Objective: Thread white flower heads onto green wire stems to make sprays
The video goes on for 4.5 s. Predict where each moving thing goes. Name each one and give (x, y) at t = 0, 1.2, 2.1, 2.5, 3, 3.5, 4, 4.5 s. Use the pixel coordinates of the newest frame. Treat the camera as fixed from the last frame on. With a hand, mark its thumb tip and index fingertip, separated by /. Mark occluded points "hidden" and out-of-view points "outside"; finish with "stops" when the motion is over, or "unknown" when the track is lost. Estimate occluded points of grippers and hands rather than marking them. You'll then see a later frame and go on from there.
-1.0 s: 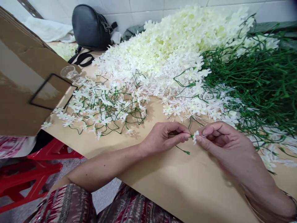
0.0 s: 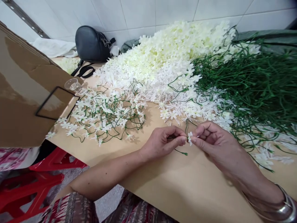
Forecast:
forked green wire stem: (178, 150) (180, 143) (182, 148) (183, 154) (179, 153) stops
white flower head: (190, 138) (187, 134) (189, 139) (192, 149) (196, 152) stops
white flower head: hidden hidden hidden hidden hidden (190, 137) (181, 125) (177, 122)
left hand: (194, 141)/(185, 141) (189, 135)/(183, 139) (189, 138)/(183, 142) (187, 148)/(186, 148) (184, 133)/(185, 134) (192, 139)/(194, 135) (183, 126)/(182, 123) (186, 125)/(176, 125)
right hand: (187, 136)/(194, 135) (183, 135)/(187, 137) (187, 138)/(192, 139) (230, 122)/(224, 123) (223, 123)/(220, 126) (191, 136)/(196, 136) (210, 127)/(207, 133) (201, 132)/(202, 131)

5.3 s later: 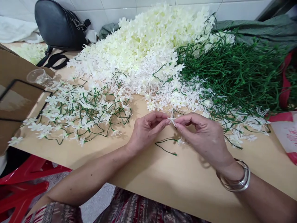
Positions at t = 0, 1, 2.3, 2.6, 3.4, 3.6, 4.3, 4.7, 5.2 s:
forked green wire stem: (162, 144) (162, 144) (168, 136) (170, 136) (169, 134) (168, 130) (173, 131) stops
white flower head: (171, 120) (181, 115) (179, 131) (179, 131) (175, 130) (173, 128) (178, 129) (176, 127) (176, 129)
left hand: (172, 121)/(169, 119) (174, 135)/(176, 131) (175, 128)/(170, 131) (178, 129)/(171, 132) (177, 128)/(169, 132) (176, 126)/(167, 130) (178, 130)/(173, 131) stops
right hand: (173, 123)/(172, 125) (183, 114)/(181, 114) (177, 127)/(178, 131) (178, 128)/(178, 131) (172, 128)/(174, 131) (170, 127)/(172, 129) (173, 126)/(178, 129) (172, 125)/(175, 130) (174, 124)/(174, 122)

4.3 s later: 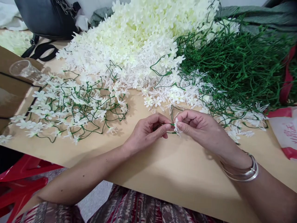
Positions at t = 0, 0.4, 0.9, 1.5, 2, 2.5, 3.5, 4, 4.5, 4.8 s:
forked green wire stem: (172, 110) (172, 110) (172, 110) (172, 110) (183, 107) (182, 111) (196, 98) (184, 90) (162, 111) (173, 126)
left hand: (176, 127)/(170, 127) (175, 124)/(169, 129) (174, 126)/(169, 129) (157, 126)/(164, 119) (126, 105)/(126, 102) (172, 126)/(174, 119) (174, 106)/(179, 101) (169, 96)/(170, 93) (162, 106)/(177, 100) (175, 119)/(187, 116)
right hand: (171, 123)/(175, 126) (170, 122)/(173, 127) (172, 121)/(172, 119) (185, 108)/(184, 108) (186, 111)/(182, 115) (187, 114)/(186, 117) (197, 106)/(196, 109) (196, 99)/(194, 97) (187, 99)/(186, 103) (197, 91)/(198, 96)

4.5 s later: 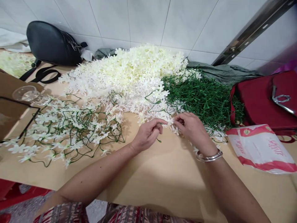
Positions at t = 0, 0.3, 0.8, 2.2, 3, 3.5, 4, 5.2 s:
forked green wire stem: (158, 136) (166, 147) (168, 145) (168, 145) (168, 145) (168, 145) (168, 145) (175, 142)
white flower head: hidden hidden (165, 126) (174, 120) (176, 121) (179, 120) (191, 125) (181, 140)
left hand: (157, 129)/(167, 125) (167, 139)/(176, 136) (163, 125)/(166, 122) (176, 115)/(170, 117) (177, 120)/(174, 117) (180, 124)/(177, 122) (176, 141)/(177, 140) (179, 140)/(173, 140)
right hand: (175, 121)/(174, 124) (181, 118)/(182, 120) (196, 113)/(198, 116) (181, 122)/(187, 123) (177, 120)/(182, 124) (177, 120)/(177, 116) (193, 125)/(194, 125) (178, 139)/(177, 141)

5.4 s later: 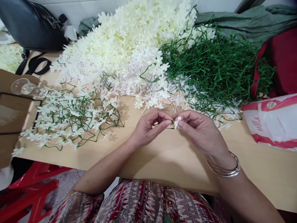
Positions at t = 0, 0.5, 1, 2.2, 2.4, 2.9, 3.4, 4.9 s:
forked green wire stem: (170, 125) (167, 129) (166, 132) (159, 143) (152, 140) stops
white flower head: (177, 123) (173, 122) (173, 121) (169, 144) stops
white flower head: (178, 118) (178, 118) (178, 118) (178, 118) (178, 118) (171, 124) (158, 111) (160, 110)
left hand: (175, 123)/(170, 123) (174, 123)/(169, 125) (174, 123)/(170, 125) (169, 144)/(167, 144) (168, 138)/(164, 137) (169, 125)/(171, 123) (160, 112)/(159, 112) (164, 111)/(159, 111)
right hand: (174, 122)/(174, 123) (169, 122)/(171, 123) (171, 121)/(174, 122) (190, 109)/(192, 111) (179, 119)/(179, 119) (169, 123)/(166, 124) (172, 113)/(171, 115) (175, 115)/(177, 113)

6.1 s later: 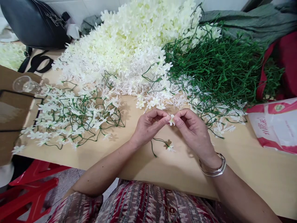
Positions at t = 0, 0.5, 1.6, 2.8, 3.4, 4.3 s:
right hand: (173, 117)/(174, 122) (172, 120)/(171, 116) (171, 119)/(169, 120) stops

